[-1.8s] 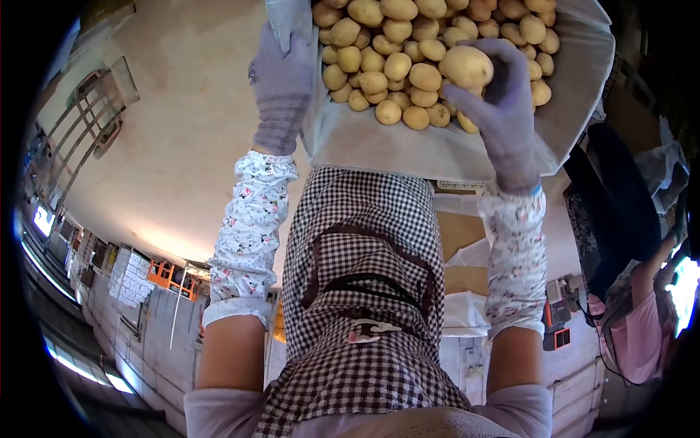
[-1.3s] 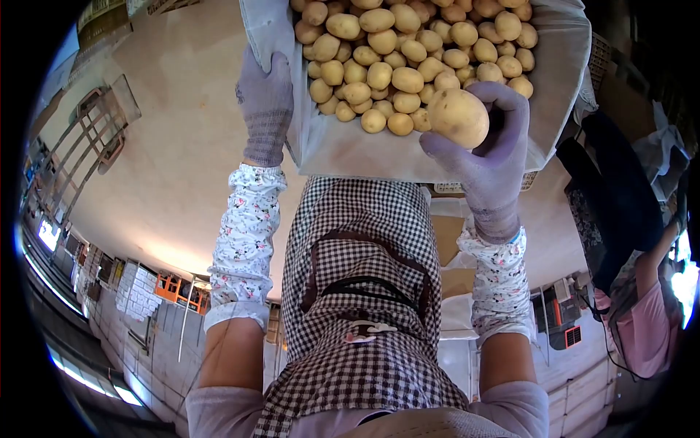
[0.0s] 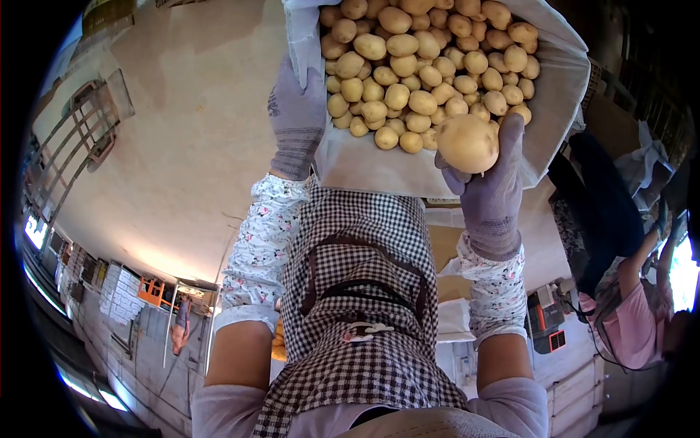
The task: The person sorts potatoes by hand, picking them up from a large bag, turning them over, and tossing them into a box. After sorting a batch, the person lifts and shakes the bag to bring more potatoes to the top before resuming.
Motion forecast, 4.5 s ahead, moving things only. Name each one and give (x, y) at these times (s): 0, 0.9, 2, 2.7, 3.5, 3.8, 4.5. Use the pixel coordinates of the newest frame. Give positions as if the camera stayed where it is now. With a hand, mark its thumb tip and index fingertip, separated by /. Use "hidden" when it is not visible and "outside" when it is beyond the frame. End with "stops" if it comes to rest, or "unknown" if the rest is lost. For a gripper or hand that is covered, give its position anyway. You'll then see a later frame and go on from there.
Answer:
large white bag of potatoes: (432, 82) (408, 88) stops
left hand: (314, 68)/(303, 57) (330, 230)/(321, 205) stops
right hand: (444, 160)/(485, 114) (507, 87)/(506, 66) (452, 117)/(430, 92) (442, 112)/(439, 94) (334, 55)/(328, 27) (326, 85)/(332, 72) (404, 24)/(421, 3)

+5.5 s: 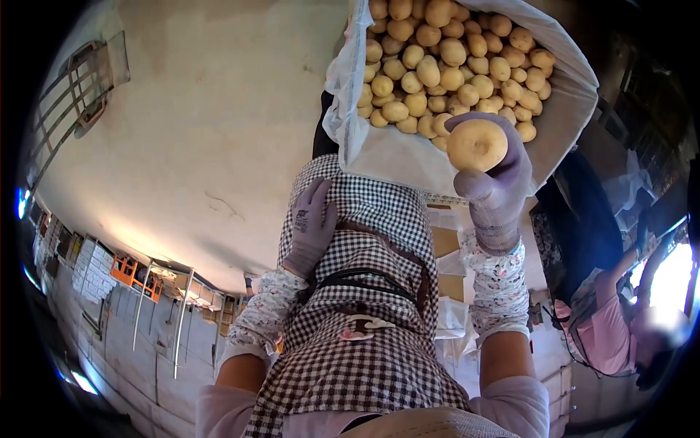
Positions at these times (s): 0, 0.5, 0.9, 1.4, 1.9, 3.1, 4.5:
large white bag of potatoes: (457, 79) (457, 79) (457, 79) (464, 78) (440, 72) (451, 71) (481, 102)
yellow potato: (477, 146) (509, 115) hidden hidden hidden hidden hidden
left hand: (332, 206)/(327, 183) (337, 194)/(330, 168) (367, 143)/(351, 127) (325, 110)/(311, 109) (314, 111)/(308, 115) (330, 110)/(324, 117) (405, 23)/outside
right hand: (433, 188)/(457, 121) (489, 126)/(518, 93) (441, 187)/(447, 166) (470, 175)/(467, 157) (449, 159)/(452, 132) (471, 108)/(512, 82) (562, 148)/(566, 150)

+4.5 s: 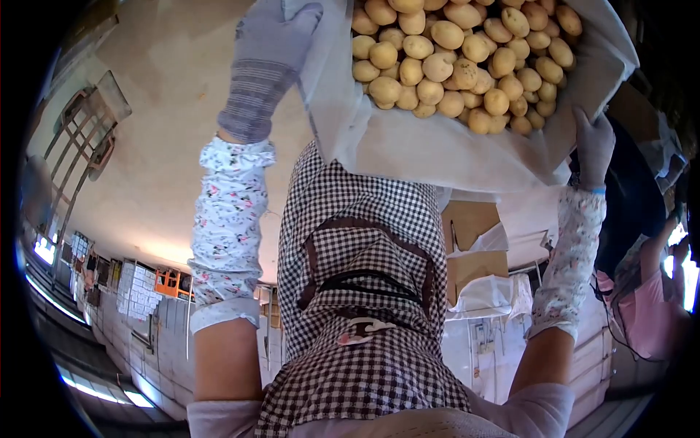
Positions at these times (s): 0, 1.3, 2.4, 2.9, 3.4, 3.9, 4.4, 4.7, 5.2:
large white bag of potatoes: (462, 66) (278, 122) stops
left hand: (320, 4)/outside (273, 69)/(253, 59) (263, 41)/(241, 45) unknown
right hand: (576, 106)/(582, 109) (256, 57)/(255, 51) (260, 23)/(261, 4) unknown

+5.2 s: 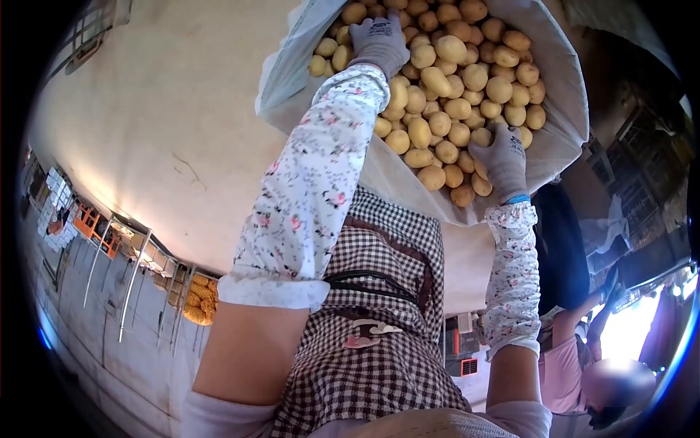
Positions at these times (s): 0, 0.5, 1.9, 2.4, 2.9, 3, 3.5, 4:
large white bag of potatoes: (435, 93) (435, 93) (435, 93) (435, 93) (477, 87) (475, 83) (492, 80) (507, 64)
round yellow potato: (481, 138) (508, 133) (535, 158) hidden hidden hidden hidden hidden
oval yellow potato: hidden (434, 74) (450, 114) hidden hidden hidden hidden hidden
left hand: (404, 47)/(390, 21) (451, 101)/(445, 58) (467, 155)/(461, 89) (384, 66)/(366, 14) (339, 47)/(333, 17) (339, 46)/(334, 16) (351, 46)/(345, 16) (367, 44)/(366, 11)
right hand: (473, 141)/(494, 127) (479, 160)/(514, 107) (500, 144)/(588, 106) (482, 112)/(482, 110) (496, 67)/(499, 45) (480, 85)/(487, 57) (414, 101)/(406, 90) (435, 38)/(449, 13)

